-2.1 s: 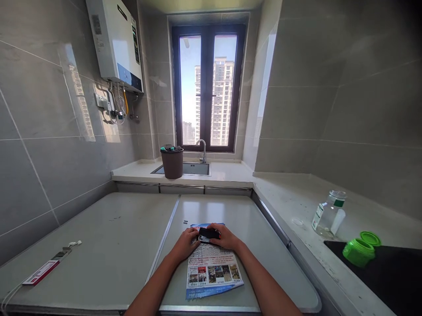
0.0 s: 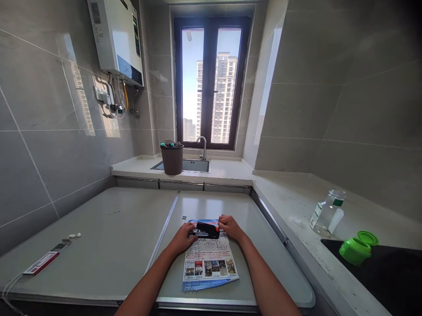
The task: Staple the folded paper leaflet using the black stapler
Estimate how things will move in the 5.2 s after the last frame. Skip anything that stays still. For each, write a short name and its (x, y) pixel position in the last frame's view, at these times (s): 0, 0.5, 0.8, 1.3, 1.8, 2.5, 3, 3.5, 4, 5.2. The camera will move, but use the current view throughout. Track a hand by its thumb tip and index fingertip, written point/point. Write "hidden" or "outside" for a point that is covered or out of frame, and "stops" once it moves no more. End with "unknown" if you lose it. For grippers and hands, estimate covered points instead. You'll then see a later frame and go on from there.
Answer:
black stapler: (207, 230) (207, 229) (206, 225) (206, 222) (212, 218) (208, 226) (210, 228) (210, 228) (210, 228) (210, 224)
left hand: (197, 237)/(199, 232) (197, 231)/(197, 231) (195, 225)/(192, 222) (191, 221)/(192, 220) (188, 218)/(188, 218) (197, 227)/(198, 225) (198, 232)/(194, 234) (196, 228)/(195, 231) (200, 242)/(202, 235) (184, 226)/(189, 224)
right hand: (218, 223)/(223, 231) (207, 235)/(205, 228) (211, 229)/(205, 222) (209, 225)/(202, 223) (213, 221)/(212, 217) (206, 229)/(207, 222) (197, 236)/(192, 235) (229, 215)/(227, 216) (236, 217)/(235, 211) (208, 228)/(208, 224)

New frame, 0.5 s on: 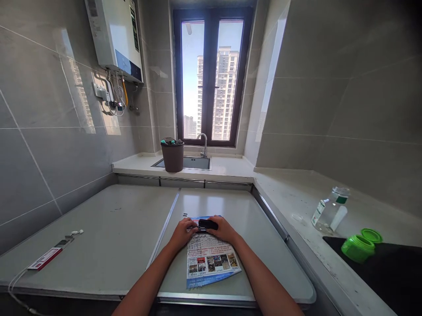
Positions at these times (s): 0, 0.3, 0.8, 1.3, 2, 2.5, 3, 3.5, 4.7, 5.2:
black stapler: (208, 226) (206, 221) (206, 219) (212, 215) (208, 222) (210, 225) (211, 225) (211, 225) (210, 221) (210, 221)
left hand: (197, 228)/(198, 227) (195, 221)/(193, 218) (191, 218)/(192, 216) (188, 215)/(188, 214) (197, 224)/(199, 222) (199, 229)/(194, 231) (197, 225)/(196, 227) (200, 238)/(203, 231) (185, 223)/(190, 221) (184, 221)/(186, 217)
right hand: (207, 231)/(206, 224) (211, 225)/(205, 219) (209, 221)/(202, 219) (213, 218)/(213, 214) (207, 226)/(207, 219) (197, 232)/(193, 232) (229, 211)/(228, 213) (236, 214)/(236, 207) (208, 225)/(208, 221) (208, 225)/(208, 222)

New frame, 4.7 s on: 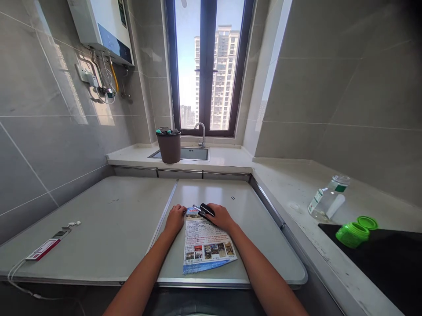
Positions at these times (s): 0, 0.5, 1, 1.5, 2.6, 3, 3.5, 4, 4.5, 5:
black stapler: (208, 211) (207, 210) (207, 211) (206, 210) (204, 217) (204, 218) (206, 216) (211, 210) (211, 217) (205, 221)
left hand: (183, 213)/(187, 211) (181, 211)/(184, 208) (181, 212)/(185, 210) (188, 211)/(192, 209) (194, 218)/(195, 218) (194, 220)/(195, 219) (195, 219)/(196, 218) (193, 214)/(193, 213) (197, 222)/(196, 223) (198, 223)/(192, 225)
right hand: (206, 214)/(206, 211) (205, 214)/(206, 211) (205, 215)/(206, 211) (205, 215)/(206, 211) (202, 223)/(200, 213) (203, 223)/(200, 213) (204, 220)/(202, 211) (208, 211)/(208, 207) (209, 216)/(208, 212) (202, 222)/(202, 217)

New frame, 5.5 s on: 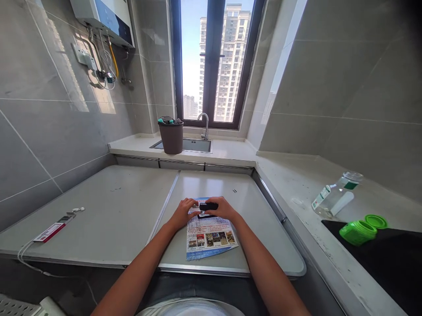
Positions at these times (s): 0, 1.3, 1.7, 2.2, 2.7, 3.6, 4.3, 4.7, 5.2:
black stapler: (208, 209) (226, 202) (225, 203) (222, 205) (219, 203) (228, 206) (230, 207) (229, 206) (224, 205)
folded paper leaflet: (209, 229) (203, 217) (201, 217) (201, 219) stops
left hand: (199, 212)/(199, 207) (188, 206)/(191, 206) (192, 206)/(194, 206) (197, 214)/(201, 210) (199, 217)/(204, 214) stops
right hand: (205, 213)/(204, 205) (225, 205)/(222, 200) (224, 206)/(222, 202) (217, 211)/(216, 205) (214, 203)/(212, 202) (212, 203)/(214, 209) (212, 207)/(211, 205) (209, 207)/(209, 206) (221, 212)/(224, 205)

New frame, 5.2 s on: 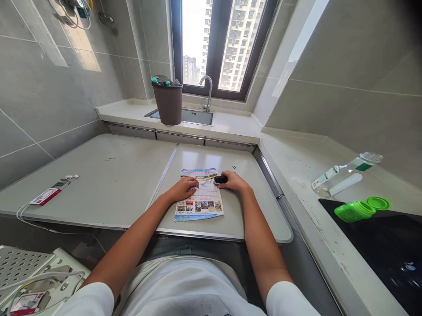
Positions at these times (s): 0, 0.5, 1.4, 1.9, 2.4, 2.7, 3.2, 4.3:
black stapler: (222, 180) (234, 166) (215, 177) (234, 181) (236, 182) (236, 182) (234, 182) (191, 177)
folded paper leaflet: (199, 195) (199, 195) (211, 193) (231, 197) (231, 197) (231, 197) (227, 195) (183, 193)
left hand: (195, 189)/(199, 189) (195, 189)/(199, 189) (190, 184)/(193, 186) (189, 183)/(193, 185) (186, 183)/(191, 186) (187, 184)/(190, 187) (187, 184)/(191, 187) (175, 173)/(178, 175)
right hand: (218, 186)/(222, 181) (233, 169)/(236, 166) (214, 184)/(215, 177) (232, 179)/(234, 178) (257, 169)/(249, 180) (250, 170)/(247, 181) (240, 177)/(241, 171) (185, 176)/(179, 171)

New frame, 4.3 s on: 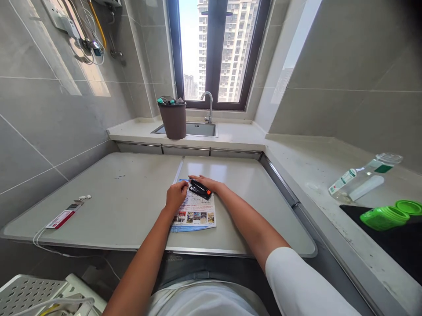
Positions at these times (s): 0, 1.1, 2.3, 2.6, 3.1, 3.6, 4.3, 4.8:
black stapler: (200, 190) (200, 189) (218, 194) (218, 196) (218, 198) (219, 197) (218, 196) (217, 191)
folded paper leaflet: (194, 206) (194, 205) (214, 217) stops
left hand: (185, 186)/(188, 188) (185, 190)/(187, 188) (206, 205)/(208, 197) (206, 203)/(208, 198) (206, 203)/(207, 200) (206, 203)/(207, 199) (205, 201)/(206, 198) (205, 191)/(205, 190)
right hand: (195, 189)/(188, 184) (251, 186)/(246, 187) (223, 200)/(221, 194) (221, 202)/(218, 195) (229, 194)/(233, 200) (230, 195)/(235, 200) (221, 201)/(221, 194) (220, 197)/(219, 192)

